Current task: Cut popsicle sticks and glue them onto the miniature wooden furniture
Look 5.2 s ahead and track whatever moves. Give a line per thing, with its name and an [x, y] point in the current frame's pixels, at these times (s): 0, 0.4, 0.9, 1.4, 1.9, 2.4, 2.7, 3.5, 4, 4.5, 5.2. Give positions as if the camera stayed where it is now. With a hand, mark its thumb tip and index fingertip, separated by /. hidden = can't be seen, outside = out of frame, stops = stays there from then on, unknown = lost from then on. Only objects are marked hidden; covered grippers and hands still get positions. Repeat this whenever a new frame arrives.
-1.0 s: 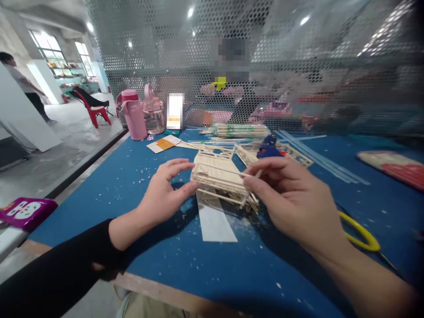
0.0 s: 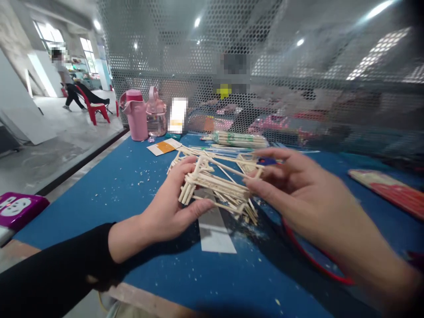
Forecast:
miniature wooden stick bed: [215, 183] [210, 184] [210, 176] [209, 186] [208, 189] [207, 189] [206, 190] [205, 191] [205, 191] [181, 138] [205, 188]
left hand: [212, 203]/[207, 169] [210, 207]/[207, 172] [201, 187]/[185, 157] [201, 192]/[200, 168] [202, 194]/[201, 172] [204, 196]/[203, 173] [203, 197]/[203, 174] [204, 196]/[202, 174] [204, 196]/[202, 176] [188, 192]/[201, 188] [199, 192]/[197, 175]
right hand: [245, 179]/[251, 157] [219, 172]/[212, 157] [219, 187]/[234, 188] [211, 187]/[206, 177] [209, 179]/[209, 185] [210, 187]/[209, 189] [208, 182]/[207, 187] [207, 183]/[205, 185] [209, 184]/[205, 186] [244, 166]/[236, 153] [216, 178]/[212, 177]

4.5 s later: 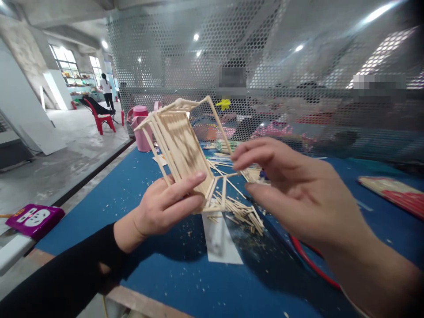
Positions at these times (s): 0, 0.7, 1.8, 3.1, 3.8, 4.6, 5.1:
miniature wooden stick bed: [185, 155] [208, 201] [212, 170] [223, 183] [223, 181] [196, 171] [203, 179]
left hand: [193, 205]/[205, 201] [203, 205]/[201, 188] [207, 222]/[211, 214] [201, 200]/[196, 191] [203, 197]/[196, 174] [184, 179]/[185, 173] [195, 195]/[192, 191]
right hand: [243, 182]/[235, 171] [219, 192]/[215, 191] [258, 190]/[243, 183] [230, 215]/[227, 202] [238, 204]/[234, 193] [215, 187]/[212, 175] [219, 222]/[217, 227]

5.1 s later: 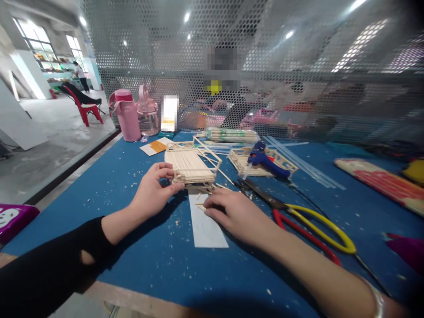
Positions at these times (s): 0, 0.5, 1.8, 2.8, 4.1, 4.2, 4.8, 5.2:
miniature wooden stick bed: [191, 165] [191, 166] [186, 169] [190, 173] [182, 166] [183, 169] [191, 169] [195, 171]
short cut wooden stick: [201, 207] [202, 202] [182, 163] [179, 165] [176, 150] [179, 154] hidden hidden
left hand: [182, 182]/[180, 178] [178, 175]/[178, 172] [184, 177]/[182, 173] [183, 176]/[182, 176] [182, 181]/[179, 173] [182, 186]/[179, 184] [186, 184]/[178, 174] [175, 162]/[174, 146]
right hand: [207, 208]/[205, 212] [212, 201]/[211, 207] [198, 163]/[193, 163] [199, 160]/[193, 167] [188, 151]/[188, 159] [191, 156]/[191, 166] [201, 155]/[199, 163] [200, 153]/[196, 163]

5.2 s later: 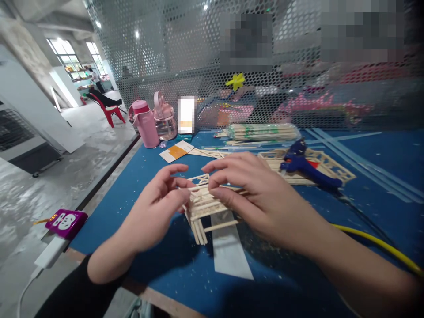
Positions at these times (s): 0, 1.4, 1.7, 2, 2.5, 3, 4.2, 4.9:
miniature wooden stick bed: [211, 201] [212, 194] [188, 181] [197, 189] [192, 187] [192, 189] [210, 181] [209, 192]
small wooden stick piece: hidden hidden hidden [245, 224] [191, 195] [188, 195] [213, 165] hidden
left hand: [190, 192]/[189, 171] [198, 206]/[206, 193] [186, 202]/[186, 187] [192, 213]/[195, 195] [195, 217]/[198, 196] [195, 216]/[198, 196] [200, 183]/[205, 172] [200, 191]/[207, 192]

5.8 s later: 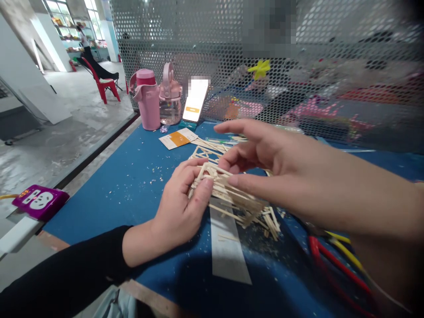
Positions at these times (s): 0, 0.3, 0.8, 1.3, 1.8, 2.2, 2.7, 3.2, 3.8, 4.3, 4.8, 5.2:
miniature wooden stick bed: [225, 187] [226, 185] [226, 187] [225, 186] [223, 183] [223, 183] [222, 183] [220, 173] [204, 185] [202, 191] [208, 196] [206, 197]
left hand: [209, 177]/[217, 178] [207, 174]/[215, 175] [209, 176]/[217, 176] [207, 174]/[214, 174] [203, 170]/[212, 170] [203, 170]/[212, 170] [202, 169]/[211, 169] [202, 174]/[183, 149] [214, 188]/[197, 196] [213, 190]/[194, 195] [220, 199]/[201, 203] [217, 197]/[201, 202]
right hand: [224, 170]/[205, 132] [217, 165]/[198, 133] [208, 169]/[190, 133] [207, 169]/[191, 131] [209, 170]/[192, 128] [205, 168]/[192, 134] [204, 167]/[195, 139] [218, 149]/[217, 118] [239, 176]/[256, 156] [225, 238]/[214, 236] [222, 234]/[218, 242] [231, 238]/[217, 243]

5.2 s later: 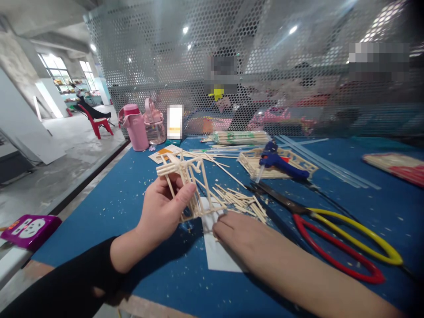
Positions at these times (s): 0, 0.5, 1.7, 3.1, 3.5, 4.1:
miniature wooden stick bed: [187, 185] [190, 187] [188, 182] [189, 184] [181, 182] [138, 192]
small wooden stick piece: hidden [227, 227] [205, 173] [200, 179] [244, 159] [234, 200]
left hand: [195, 183]/[184, 191] [194, 186]/[184, 193] [194, 183]/[185, 194] [197, 184]/[186, 195] [183, 172]/[174, 183] [136, 209]/[135, 190]
right hand: [224, 231]/[213, 240] [229, 223]/[236, 236] [207, 174]/[204, 175] [214, 179]/[198, 181] [253, 163]/[244, 163] [236, 201]/[234, 203]

